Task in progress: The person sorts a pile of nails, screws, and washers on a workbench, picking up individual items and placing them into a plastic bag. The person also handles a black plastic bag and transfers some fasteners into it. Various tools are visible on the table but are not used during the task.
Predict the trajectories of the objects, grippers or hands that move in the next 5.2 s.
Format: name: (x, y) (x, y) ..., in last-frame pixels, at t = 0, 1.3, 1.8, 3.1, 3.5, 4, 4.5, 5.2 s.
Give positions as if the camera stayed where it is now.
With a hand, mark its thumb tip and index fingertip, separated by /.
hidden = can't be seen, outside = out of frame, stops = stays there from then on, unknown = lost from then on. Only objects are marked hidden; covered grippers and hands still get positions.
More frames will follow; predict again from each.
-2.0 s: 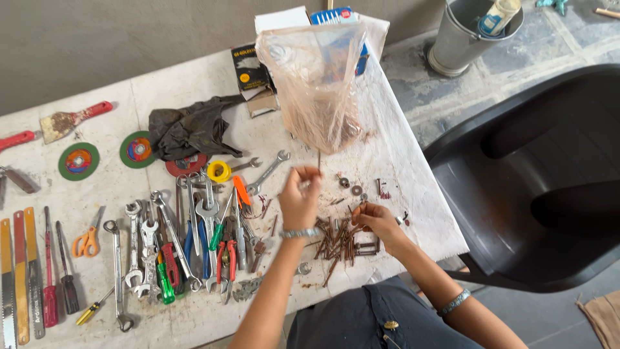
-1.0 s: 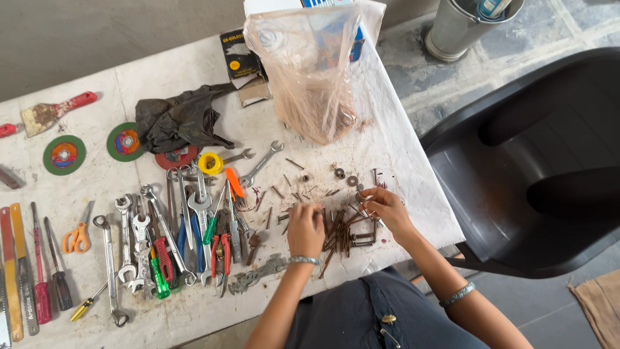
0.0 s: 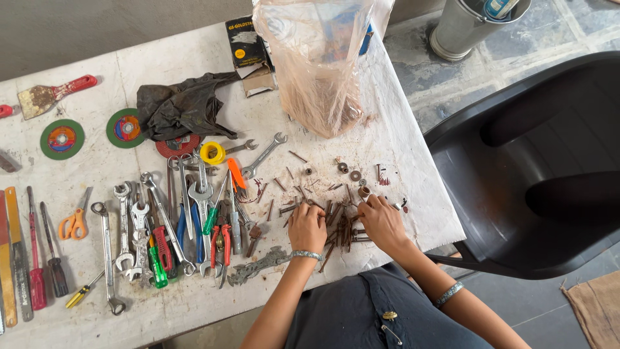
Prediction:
left hand: (323, 219)/(322, 217) (323, 223)/(322, 224) (317, 208)/(315, 211) (306, 219)/(300, 206) (310, 233)/(299, 218) (299, 225)/(296, 215) stops
right hand: (362, 217)/(363, 212) (354, 174)/(352, 173) (349, 75)/(352, 69) (337, 181)/(332, 178) (340, 205)/(337, 205) (327, 217)/(323, 213) (335, 221)/(332, 216) (334, 222)/(331, 216)

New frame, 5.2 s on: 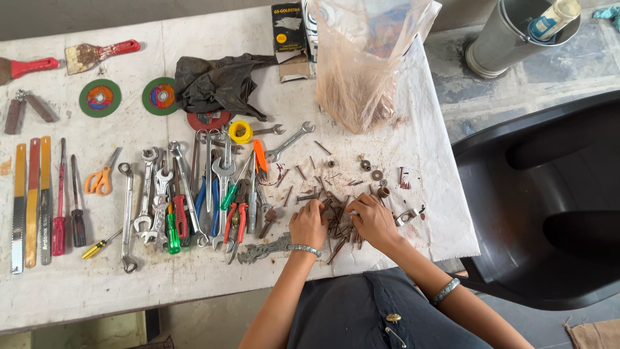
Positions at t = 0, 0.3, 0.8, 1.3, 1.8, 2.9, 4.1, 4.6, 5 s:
left hand: (321, 215)/(319, 208) (324, 209)/(320, 203) (328, 200)/(323, 195) (333, 202)/(328, 197) (318, 207)/(311, 192) (334, 225)/(332, 219) (353, 229)/(350, 224) (334, 213)/(328, 214) (337, 217)/(334, 215)
right hand: (353, 217)/(351, 211) (355, 215)/(351, 210) (355, 210)/(353, 202) (344, 189)/(343, 182) (376, 119)/(374, 115) (360, 207)/(354, 205) (388, 201)/(384, 199) (372, 215)/(369, 208) (373, 216)/(370, 211)

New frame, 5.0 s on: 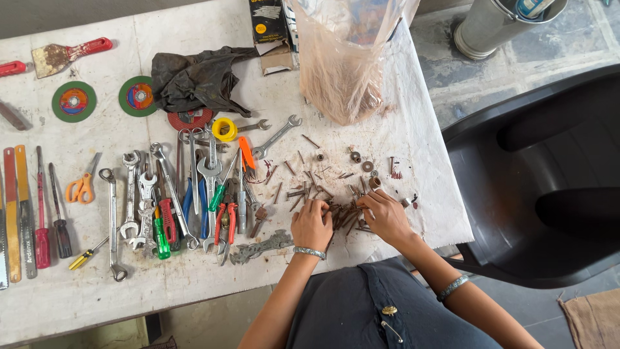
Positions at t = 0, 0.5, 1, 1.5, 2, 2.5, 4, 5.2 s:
rusty nail: hidden hidden hidden (323, 168) (361, 5) hidden hidden hidden
left hand: (329, 212)/(325, 210) (351, 217)/(348, 211) (345, 208)/(343, 207) (311, 172)/(309, 168) (310, 161)/(285, 138) (303, 201)/(307, 191) (314, 214)/(315, 207) (324, 214)/(322, 213)
right hand: (365, 209)/(362, 204) (368, 200)/(361, 195) (381, 101)/(375, 101) (337, 141)/(326, 132) (375, 22)/(373, 22) (346, 162)/(343, 161) (341, 210)/(338, 199) (360, 194)/(359, 191)

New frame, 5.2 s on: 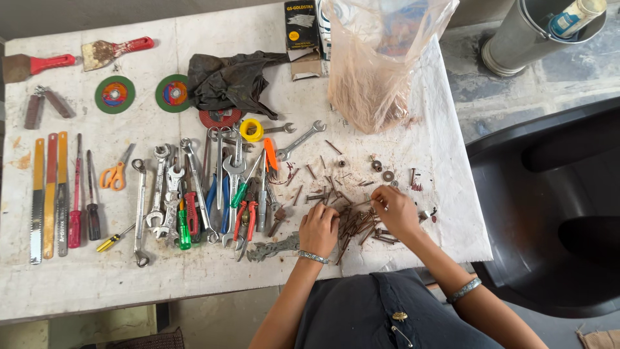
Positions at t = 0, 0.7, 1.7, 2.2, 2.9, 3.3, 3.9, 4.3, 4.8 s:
long rusty nail: (361, 204) (358, 201) (412, 36) hidden hidden hidden hidden hidden hidden
rusty nail: hidden hidden (346, 188) (348, 180) (384, 12) hidden hidden hidden hidden
left hand: (337, 219)/(335, 217) (341, 223)/(337, 225) (337, 201)/(335, 196) (339, 193)/(336, 187) (332, 196)/(326, 182) (350, 239)/(340, 237) (336, 224)/(334, 222) (349, 232)/(344, 228) (349, 234)/(346, 234)
right hand: (374, 202)/(374, 198) (371, 199)/(373, 196) (414, 44)/(423, 41) (382, 106)/(377, 97) (405, 11)/outside (367, 161)/(363, 159) (369, 221)/(369, 213) (370, 221)/(370, 215) (385, 163)/(387, 161)

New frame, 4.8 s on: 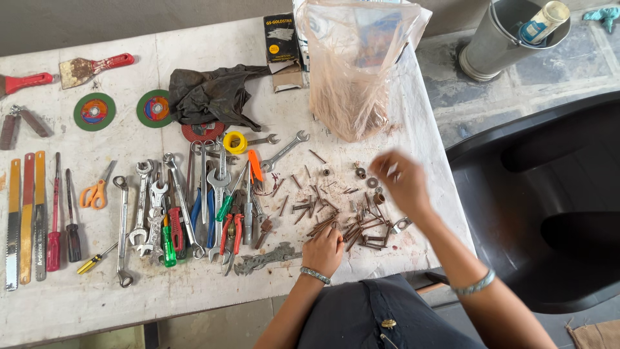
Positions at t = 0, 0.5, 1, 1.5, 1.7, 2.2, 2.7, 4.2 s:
rusty nail: hidden hidden (341, 193) (373, 20) hidden hidden hidden hidden
left hand: (342, 241)/(339, 241) (334, 232)/(331, 233) (328, 201)/(327, 196) (309, 215)/(304, 203) (305, 218)/(302, 207) (321, 190)/(314, 188) (350, 226)/(347, 219) (329, 212)/(331, 205)
right hand: (374, 169)/(375, 167) (377, 102)/(376, 96) (352, 188)/(350, 184) (388, 32)/(391, 18) (369, 106)/(365, 103) (359, 216)/(356, 212) (364, 226)/(362, 219) (356, 205)/(358, 198)

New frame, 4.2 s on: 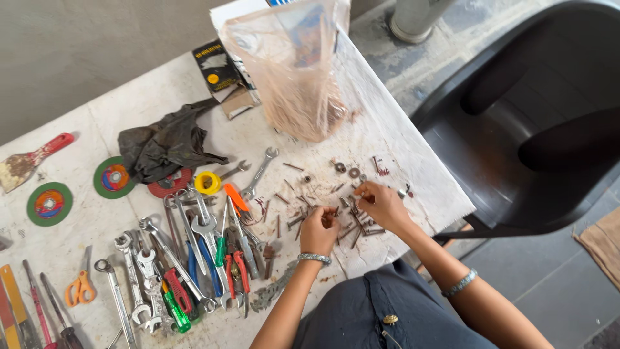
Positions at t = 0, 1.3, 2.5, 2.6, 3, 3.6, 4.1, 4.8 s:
rusty nail: (356, 197) (308, 13) hidden hidden hidden hidden hidden hidden
rusty nail: hidden hidden hidden hidden (342, 185) (283, 28) hidden hidden
long rusty nail: hidden hidden hidden hidden (365, 178) (354, 136) (322, 9) hidden
left hand: (334, 219)/(334, 211) (336, 200)/(331, 188) (350, 218)/(350, 208) (346, 208)/(346, 200) (340, 191)/(337, 183) (280, 52)/(282, 41) (274, 47)/(281, 27) (331, 166)/(337, 159)
right hand: (358, 202)/(357, 194) (306, 29)/(310, 7) (378, 199)/(376, 194) (379, 197)/(378, 194) (372, 189)/(368, 181) (363, 144)/(358, 138) (338, 38)/(335, 27) (380, 172)/(375, 165)

